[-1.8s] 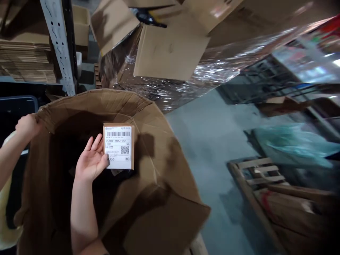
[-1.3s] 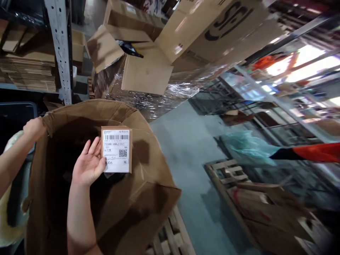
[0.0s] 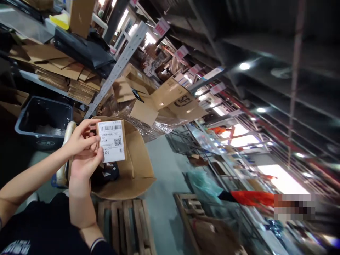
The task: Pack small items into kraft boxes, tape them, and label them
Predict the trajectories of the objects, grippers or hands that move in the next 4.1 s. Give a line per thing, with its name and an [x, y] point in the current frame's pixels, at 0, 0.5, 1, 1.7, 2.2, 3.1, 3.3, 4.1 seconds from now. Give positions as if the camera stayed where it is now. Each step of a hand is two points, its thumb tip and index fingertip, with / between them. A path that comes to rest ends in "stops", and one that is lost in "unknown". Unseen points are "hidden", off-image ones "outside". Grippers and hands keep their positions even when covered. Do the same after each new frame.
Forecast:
small kraft box with white shipping label: [112, 140] [94, 138] [119, 147] hidden hidden hidden hidden hidden
left hand: [100, 138]/[101, 122] [81, 136]/[80, 121] [45, 137]/[34, 125] outside outside outside outside unknown
right hand: [100, 146]/[98, 133] [85, 145]/[81, 133] [117, 148]/[111, 147] outside outside outside outside outside

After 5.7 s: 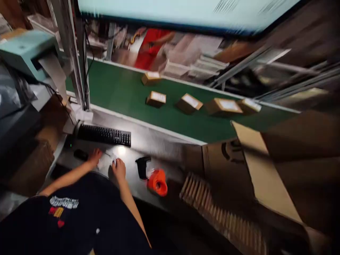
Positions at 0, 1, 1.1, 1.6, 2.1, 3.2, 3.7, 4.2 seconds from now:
left hand: [99, 158]/[102, 154] [109, 166]/[112, 158] stops
right hand: [114, 163]/[113, 160] [122, 152]/[125, 147] [122, 151]/[124, 146] [120, 146]/[123, 142] [122, 143]/[125, 141] [121, 146]/[123, 142] [122, 146]/[124, 143] [125, 148]/[129, 145]

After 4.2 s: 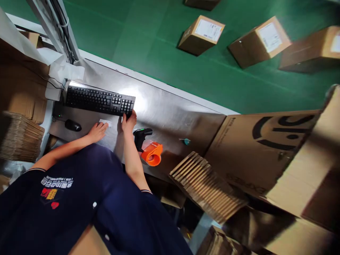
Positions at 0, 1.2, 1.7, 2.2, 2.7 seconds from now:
right hand: [125, 114]/[131, 109] [122, 110]/[125, 106] [124, 109]/[130, 105] [122, 120]/[127, 114] [123, 121]/[127, 115]

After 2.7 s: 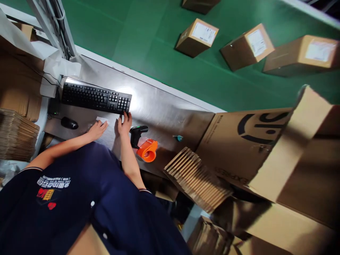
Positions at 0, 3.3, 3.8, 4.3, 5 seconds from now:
small clear plastic bag with white label: [105, 127] [101, 133] [101, 139] [95, 140] [100, 132]
left hand: [102, 131]/[109, 125] [100, 134]/[106, 126] [101, 136]/[101, 134] [95, 137]/[96, 134] [95, 132]/[96, 126]
right hand: [120, 118]/[123, 112] [103, 132]/[104, 133] [103, 137]/[106, 137] [99, 140]/[102, 140] [104, 131]/[105, 131]

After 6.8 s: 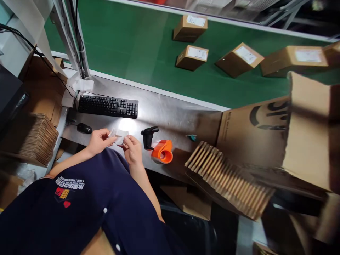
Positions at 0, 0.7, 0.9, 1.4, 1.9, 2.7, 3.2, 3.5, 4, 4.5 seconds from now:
small clear plastic bag with white label: [118, 137] [110, 138] [104, 139] [90, 140] [93, 141] [100, 134] [102, 134] [99, 137] stops
left hand: [119, 138]/[109, 141] [108, 135]/[101, 138] [105, 136]/[96, 140] [90, 146]/[87, 131] [92, 142]/[90, 132] [91, 133]/[95, 132] [93, 133]/[96, 132] [92, 135]/[94, 135] [92, 134]/[95, 135] [96, 134]/[98, 136]
right hand: [123, 136]/[123, 139] [114, 136]/[117, 141] [108, 136]/[111, 142] unknown

